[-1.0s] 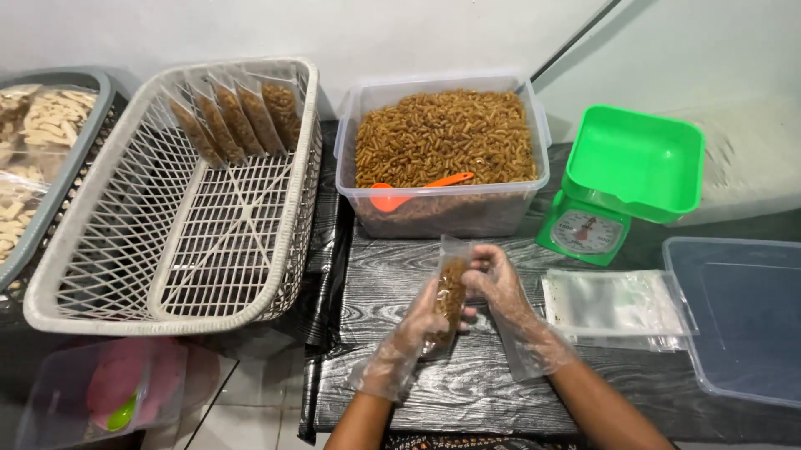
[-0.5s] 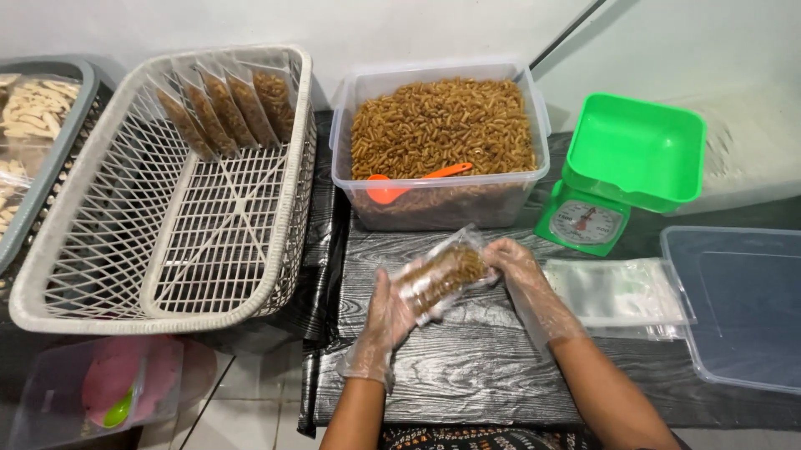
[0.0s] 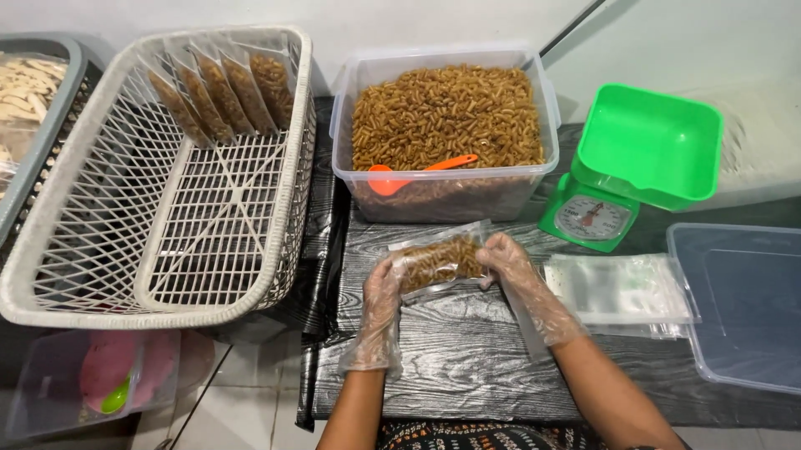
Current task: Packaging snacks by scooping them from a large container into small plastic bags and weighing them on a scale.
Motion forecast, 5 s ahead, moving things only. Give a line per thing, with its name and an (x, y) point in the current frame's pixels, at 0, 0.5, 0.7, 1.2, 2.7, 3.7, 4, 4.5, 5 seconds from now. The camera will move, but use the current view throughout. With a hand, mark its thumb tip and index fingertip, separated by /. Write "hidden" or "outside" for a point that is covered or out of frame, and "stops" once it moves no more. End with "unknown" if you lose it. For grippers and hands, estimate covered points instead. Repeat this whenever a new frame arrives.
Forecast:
left hand: (405, 264)/(400, 250) (406, 269)/(403, 263) (407, 270)/(404, 265) (389, 271)/(393, 271) (400, 270)/(390, 252) (405, 266)/(398, 267) (399, 264)/(394, 269) (398, 266)/(398, 271) (408, 268)/(400, 263)
right hand: (475, 251)/(485, 247) (473, 252)/(485, 243) (472, 251)/(483, 245) (480, 247)/(489, 243) stops

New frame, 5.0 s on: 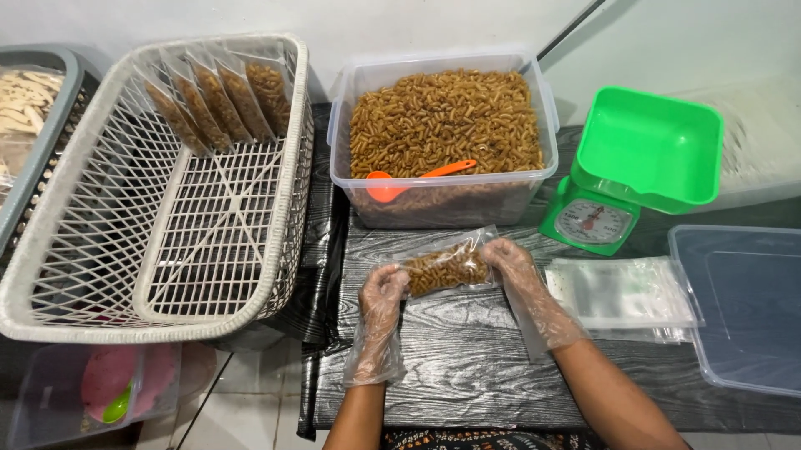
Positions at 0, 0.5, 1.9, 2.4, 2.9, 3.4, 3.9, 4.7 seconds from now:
small clear plastic bag of brown snacks: (446, 267) (445, 269) (445, 276) (445, 274) (440, 264) (272, 197) (189, 116) (247, 121)
left hand: (406, 274)/(399, 268) (402, 275)/(396, 270) (400, 273)/(396, 273) (406, 272)/(397, 272) (402, 270)/(378, 251) (222, 253)/(202, 209) (174, 151)/(156, 110) (247, 156)/(218, 117)
right hand: (484, 250)/(486, 254) (479, 253)/(483, 251) (480, 250)/(482, 247) (480, 249)/(482, 248) (473, 242)/(477, 234) (276, 148)/(301, 121) (160, 57)/(176, 84) (229, 90)/(229, 72)

